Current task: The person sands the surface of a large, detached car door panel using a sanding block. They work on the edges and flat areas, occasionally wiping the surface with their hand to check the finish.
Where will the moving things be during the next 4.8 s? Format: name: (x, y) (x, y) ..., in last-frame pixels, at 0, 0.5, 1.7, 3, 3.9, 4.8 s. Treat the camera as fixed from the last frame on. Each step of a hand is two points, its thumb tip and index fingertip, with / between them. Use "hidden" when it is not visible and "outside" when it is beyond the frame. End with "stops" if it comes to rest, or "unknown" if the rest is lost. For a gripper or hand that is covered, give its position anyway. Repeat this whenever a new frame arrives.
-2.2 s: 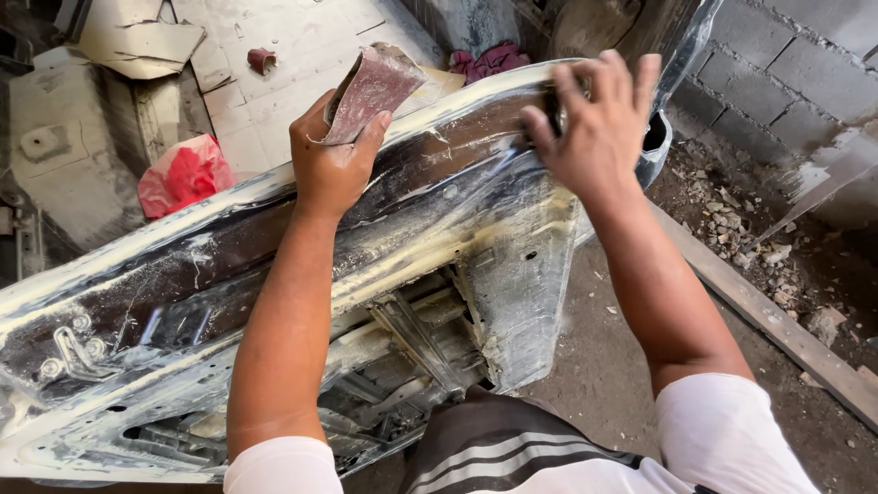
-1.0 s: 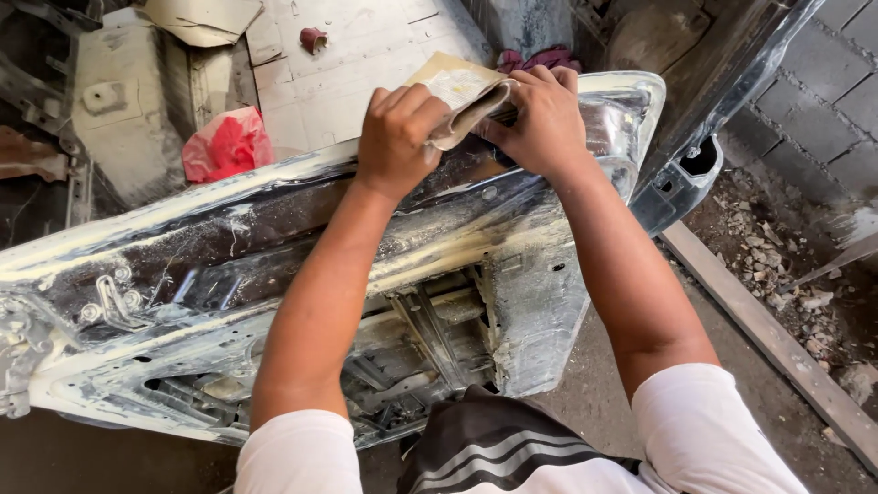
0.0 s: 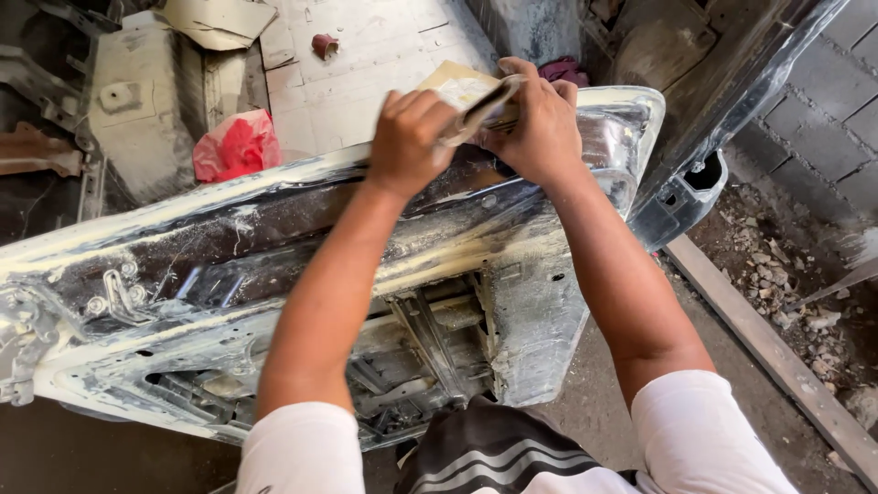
folded maroon sandpaper: (479, 111) (481, 110) (226, 168) (393, 103) (366, 115) (330, 132)
car door panel with filler patches: (377, 274) (381, 280) (339, 279) (350, 272) (347, 277) (340, 279)
left hand: (460, 114)/(446, 126) (457, 117)/(453, 122) (250, 185)/(228, 160) (382, 125)/(363, 126) (367, 142)/(344, 138) (338, 147)/(317, 154)
right hand: (473, 140)/(504, 66) (464, 144)/(504, 55) (392, 147)/(421, 112) (395, 150)/(416, 117) (399, 157)/(426, 60) (398, 155)/(425, 58)

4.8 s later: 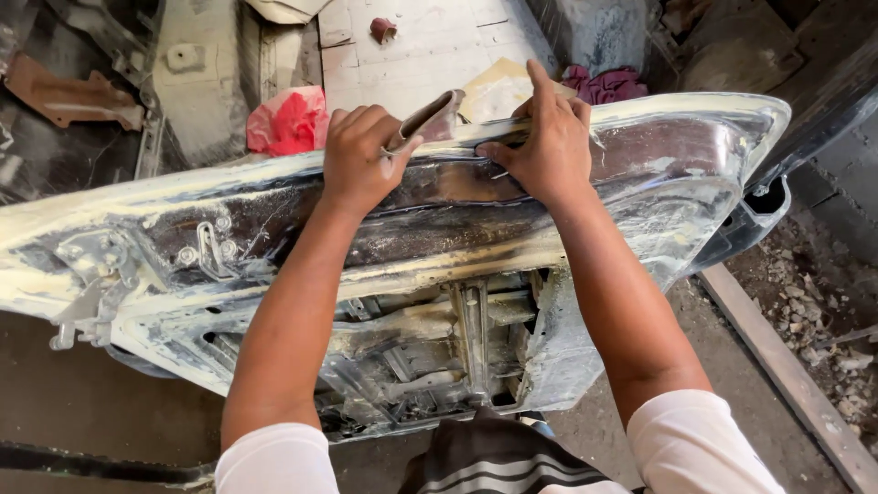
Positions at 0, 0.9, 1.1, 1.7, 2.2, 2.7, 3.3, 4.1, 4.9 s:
folded maroon sandpaper: (424, 122) (451, 116) (472, 115) (418, 127) (438, 117) (465, 115) (491, 116) (495, 119) (498, 119)
left hand: (428, 138)/(408, 143) (433, 126)/(423, 134) (442, 124)/(436, 130) (421, 128)/(400, 146) (431, 131)/(412, 137) (455, 121)/(442, 132) (460, 123)/(450, 130) (454, 121)/(460, 129) (476, 124)/(465, 128)

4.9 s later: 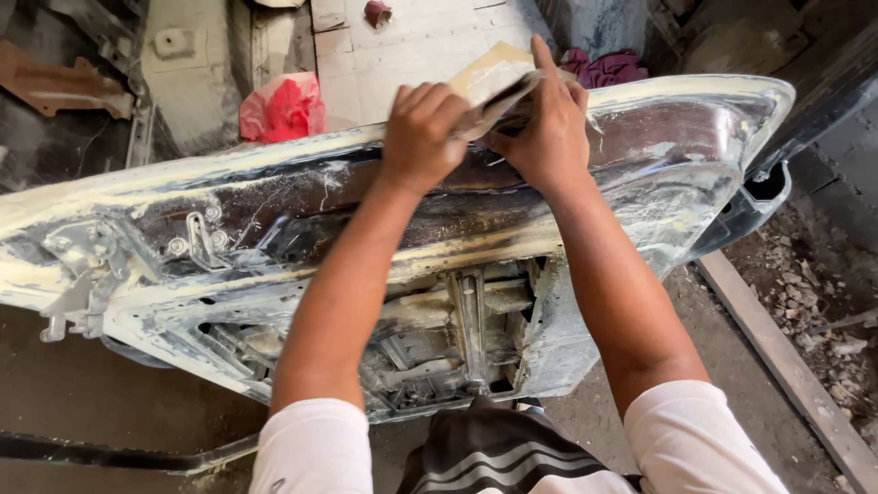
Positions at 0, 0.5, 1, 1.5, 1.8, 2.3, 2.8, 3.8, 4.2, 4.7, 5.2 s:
folded maroon sandpaper: (497, 104) (324, 99) (325, 125) (373, 128) (405, 127) (441, 125) (434, 128) (435, 124) (442, 91) (395, 93) (381, 107)
left hand: (474, 108)/(463, 113) (355, 112)/(337, 92) (357, 136)/(336, 120) (398, 139)/(387, 126) (430, 141)/(420, 125) (466, 140)/(456, 125) (459, 139)/(448, 120) (461, 135)/(449, 115) (470, 121)/(459, 104) (413, 114)/(397, 98) (404, 120)/(392, 109)
right hand: (483, 138)/(539, 35) (454, 153)/(465, 93) (373, 196)/(384, 130) (423, 192)/(456, 126) (466, 178)/(505, 112) (570, 150)/(622, 87) (674, 128)/(739, 80) (701, 145)/(743, 111) (557, 148)/(611, 96) (615, 106)/(644, 85) (442, 126)/(473, 116)

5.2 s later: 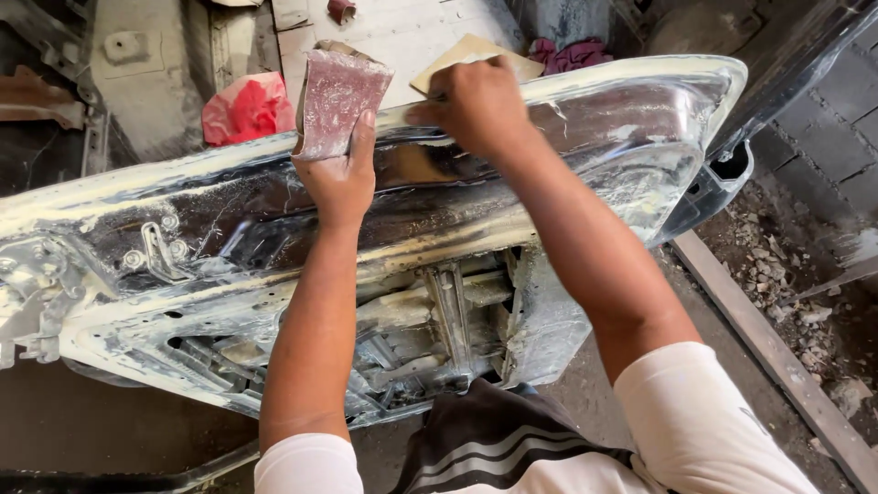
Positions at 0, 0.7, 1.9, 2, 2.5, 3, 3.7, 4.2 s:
folded maroon sandpaper: (340, 102) (449, 61) (475, 88) (510, 84) (507, 73) (506, 77) (460, 85) (456, 85)
left hand: (365, 114)/(352, 104) (443, 90)/(431, 81) (420, 129)/(373, 104) (420, 128)/(371, 106) (420, 134)/(369, 109) (423, 140)/(368, 111) (418, 142)/(367, 110) (416, 143)/(367, 112)
right hand: (406, 119)/(437, 107) (520, 68)/outside (494, 80)/(509, 74) (511, 80)/(526, 72) (509, 83)/(534, 68) (506, 80)/(530, 65) (480, 86)/(497, 73) (481, 89)/(498, 76)

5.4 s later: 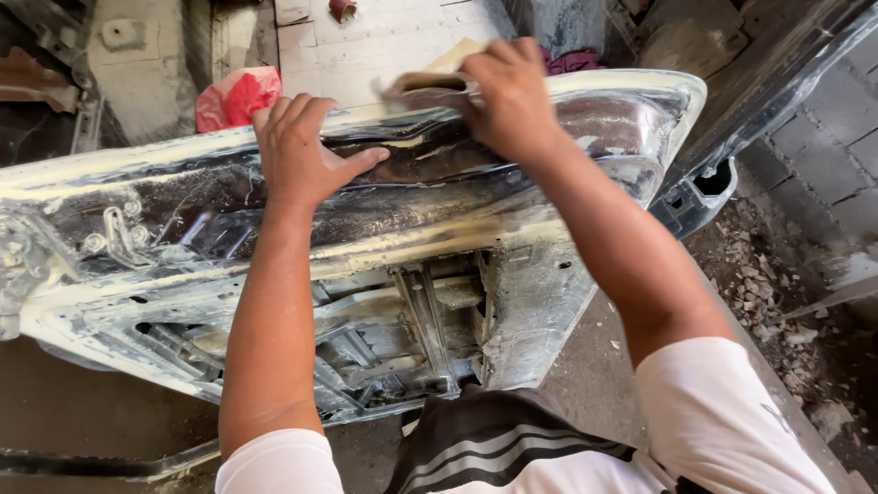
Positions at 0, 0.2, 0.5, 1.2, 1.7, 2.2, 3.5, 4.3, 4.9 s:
folded maroon sandpaper: (429, 91) (612, 54) (678, 33) (263, 115) (272, 113) (296, 106) (358, 97) (417, 99) (591, 74)
car door panel with filler patches: (368, 255) (362, 253) (366, 253) (367, 252) (365, 247) (370, 249) (374, 247) (391, 235) (431, 229)
left hand: (386, 156)/(337, 117) (386, 156)/(335, 118) (395, 151)/(343, 99) (299, 127)/(272, 113) (307, 128)/(280, 111) (327, 124)/(301, 108) (384, 120)/(371, 104) (438, 116)/(433, 93) (578, 93)/(570, 85)
right hand: (456, 101)/(473, 82) (624, 75)/(640, 54) (641, 64)/(651, 41) (318, 214)/(324, 134) (368, 184)/(388, 109) (479, 152)/(526, 80) (375, 200)/(397, 130) (598, 135)/(628, 93) (654, 121)/(690, 97)

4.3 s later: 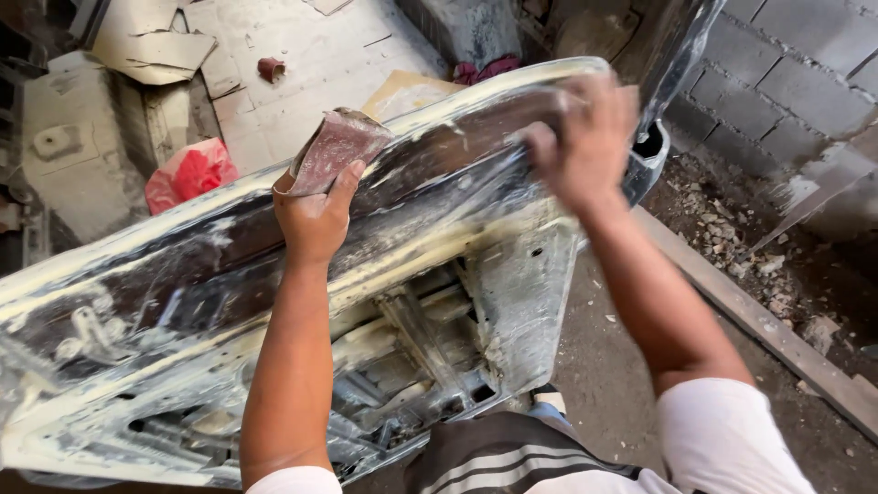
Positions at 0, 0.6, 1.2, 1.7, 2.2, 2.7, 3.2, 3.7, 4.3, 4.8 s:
folded maroon sandpaper: (333, 152) (491, 87) (567, 96) (576, 91) (557, 92) (568, 90) (563, 92) (579, 85) (515, 84) (532, 84)
car door panel with filler patches: (350, 281) (382, 268) (407, 280) stops
left hand: (358, 162)/(348, 143) (485, 107)/(475, 102) (567, 88)/(550, 94) (576, 93)/(567, 94) (562, 87)/(554, 90) (563, 88)/(544, 101) (569, 89)/(553, 94) (563, 88)/(544, 99) (516, 112)/(502, 100) (520, 103)/(505, 111)
right hand: (515, 139)/(531, 95) (561, 114)/(587, 85) (557, 116)/(568, 96) (557, 120)/(562, 99) (557, 121)/(564, 104) (563, 120)/(569, 102) (561, 119)/(570, 105) (568, 115)/(575, 102) (561, 117)/(573, 106) (561, 114)/(576, 106)

